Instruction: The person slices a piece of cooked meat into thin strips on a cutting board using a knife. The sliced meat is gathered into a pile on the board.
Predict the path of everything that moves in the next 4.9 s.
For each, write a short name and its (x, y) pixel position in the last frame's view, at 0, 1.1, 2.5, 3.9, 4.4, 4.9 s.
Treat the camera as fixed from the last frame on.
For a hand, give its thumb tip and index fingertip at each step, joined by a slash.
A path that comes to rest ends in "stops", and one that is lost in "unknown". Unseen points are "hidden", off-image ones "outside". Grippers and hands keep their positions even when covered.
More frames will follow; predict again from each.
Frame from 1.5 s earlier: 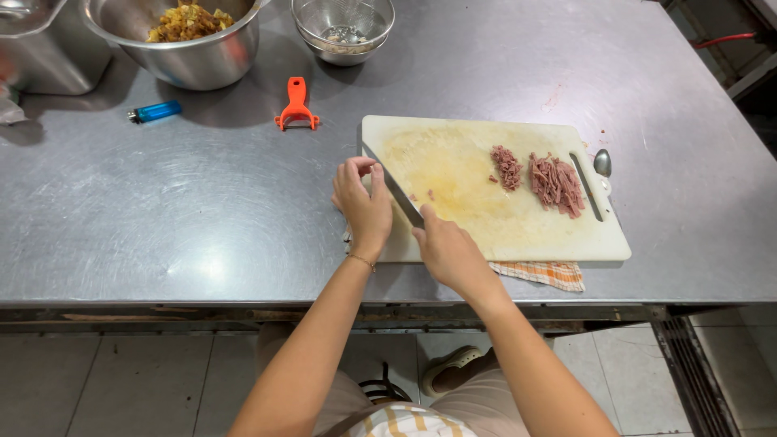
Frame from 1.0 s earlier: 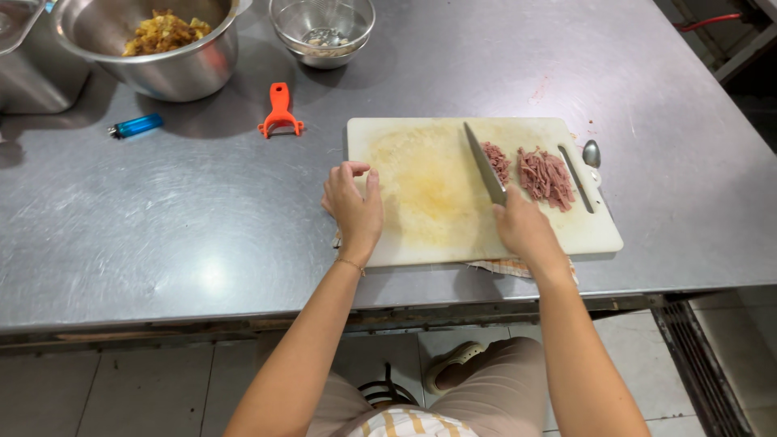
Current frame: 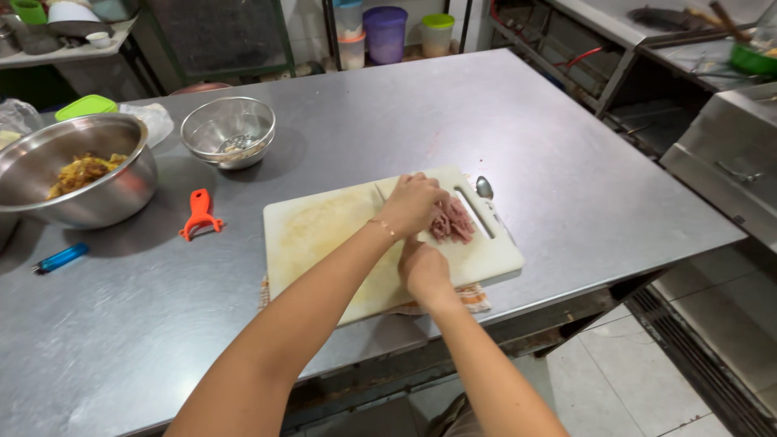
kitchen knife: (384, 198) (410, 226) (363, 245) (371, 243) stops
small bunch of meat strips: hidden (438, 189) (332, 256) (344, 250) (336, 255) (344, 249)
left hand: (434, 210)/(444, 210) (437, 192)/(435, 194) (322, 257)/(319, 259) (345, 244)/(342, 246) (336, 220)/(335, 224) (347, 237)/(346, 240)
right hand: (409, 249)/(410, 249) (413, 244)/(416, 233) (375, 270)/(387, 261) (383, 269)/(395, 258) unknown

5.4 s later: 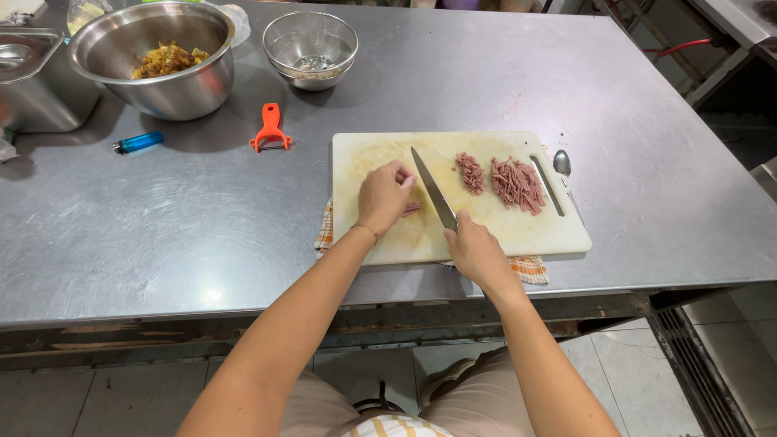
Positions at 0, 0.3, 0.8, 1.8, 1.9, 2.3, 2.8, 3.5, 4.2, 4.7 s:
kitchen knife: (441, 204) (440, 204) (434, 205) (408, 186) (409, 188) (433, 219) (476, 195) (418, 204) (415, 203) (489, 184)
small pile of diced meat: (469, 172) (469, 172) (469, 172) (469, 172) (469, 172) (469, 172) (469, 172) (469, 172) (469, 172) (486, 165)
left hand: (412, 178)/(411, 182) (411, 189)/(404, 185) (411, 204)/(406, 202) stops
right hand: (447, 232)/(461, 227) (446, 232)/(459, 225) (441, 233)/(454, 227) (418, 217)/(427, 208) (419, 220)/(429, 211) (447, 248)/(457, 236) (483, 225)/(497, 217) (428, 233)/(439, 224) (425, 231)/(432, 219) (498, 212)/(509, 207)

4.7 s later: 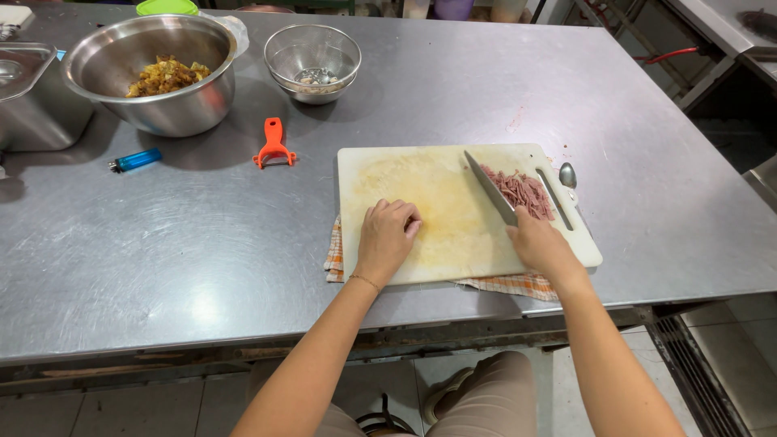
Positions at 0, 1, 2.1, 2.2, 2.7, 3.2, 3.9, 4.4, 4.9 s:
kitchen knife: (499, 200) (424, 221) (472, 197) (473, 197) (424, 218) (409, 209) (455, 204) (475, 196) (414, 216)
right hand: (509, 229)/(520, 223) (435, 248)/(444, 238) (481, 225)/(494, 220) (480, 225)/(493, 220) (435, 246)/(447, 239) (421, 237)/(429, 230) (466, 232)/(477, 225) (479, 221)/(492, 214) (424, 245)/(435, 236)

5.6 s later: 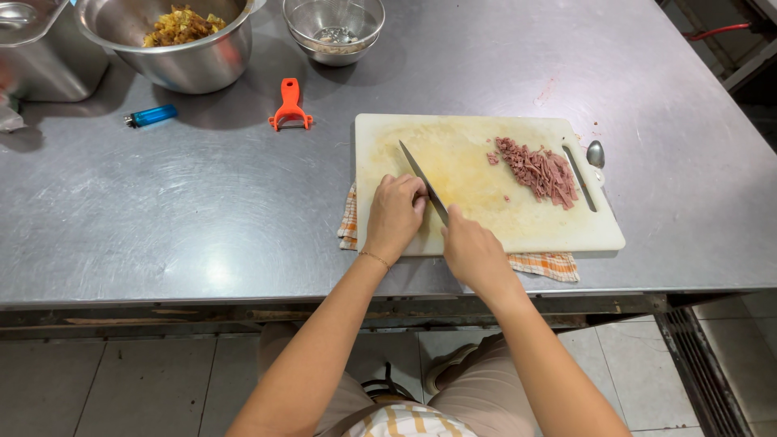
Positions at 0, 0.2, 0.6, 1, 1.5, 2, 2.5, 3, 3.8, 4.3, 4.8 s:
kitchen knife: (432, 197) (450, 202) (490, 184) (443, 199) (426, 192) (432, 203) (458, 195) (498, 187) (504, 200) stops
left hand: (422, 198)/(423, 197) (425, 198)/(423, 197) (423, 193)/(419, 194) (419, 193)/(413, 196) (421, 199)/(416, 198) (400, 172)/(399, 177) (399, 171)/(399, 175) (426, 182)/(422, 184) (508, 176)/(505, 169) (504, 158)/(505, 158) (545, 169)/(551, 178)
right hand: (443, 232)/(453, 221) (460, 234)/(472, 226) (496, 216)/(509, 210) (456, 229)/(468, 224) (437, 225)/(446, 217) (442, 235)/(454, 225) (467, 226)/(478, 218) (504, 219)/(516, 212) (503, 230)/(526, 204) (508, 233)/(524, 209) (516, 232)/(526, 205)

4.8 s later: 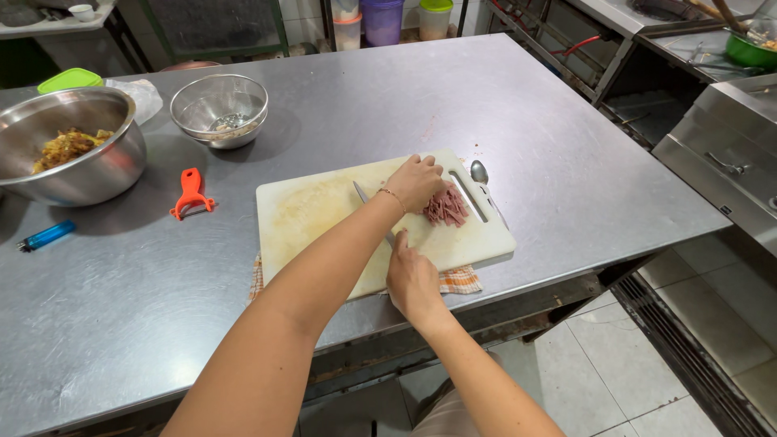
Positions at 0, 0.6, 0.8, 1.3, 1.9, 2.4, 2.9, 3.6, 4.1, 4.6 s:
kitchen knife: (386, 231) (384, 231) (381, 228) (383, 227) (381, 233) (376, 228) stops
small bunch of meat strips: hidden (437, 183) (429, 170) (399, 173) (427, 190) (356, 200) (321, 250) (320, 248) (320, 246) (313, 246)
left hand: (424, 195)/(431, 202) (433, 184)/(435, 180) (426, 170)/(429, 167) (398, 174)/(401, 171) (431, 198)/(430, 193) (360, 197)/(360, 201) (318, 251)/(313, 248) (322, 245)/(312, 245) (322, 252)/(317, 252) (318, 246)/(312, 247)
right hand: (402, 259)/(406, 232) (397, 251)/(400, 248) (396, 253)/(400, 246) (399, 261)/(407, 234) (394, 253)/(396, 246) (388, 260)/(400, 231) stops

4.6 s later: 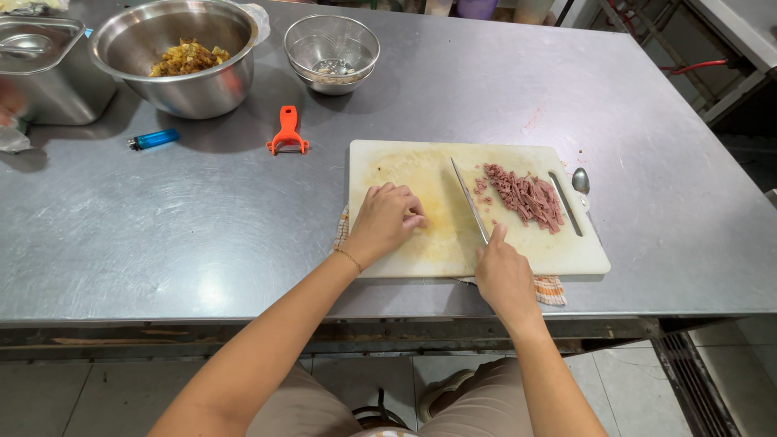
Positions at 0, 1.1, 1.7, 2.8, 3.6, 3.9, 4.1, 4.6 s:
kitchen knife: (475, 214) (453, 222) (450, 224) (483, 231) (443, 231) (440, 231) (436, 231) (425, 215)
left hand: (423, 223)/(416, 222) (405, 227)/(397, 224) (393, 220)/(388, 220) (421, 223)/(410, 225) (419, 220)/(418, 219) stops
right hand: (478, 251)/(502, 229) (458, 249)/(471, 248) (451, 249)/(460, 252) (486, 259)/(499, 261) (449, 263)/(464, 257) (445, 263)/(462, 258) (443, 265)/(459, 256) (431, 246)/(441, 236)

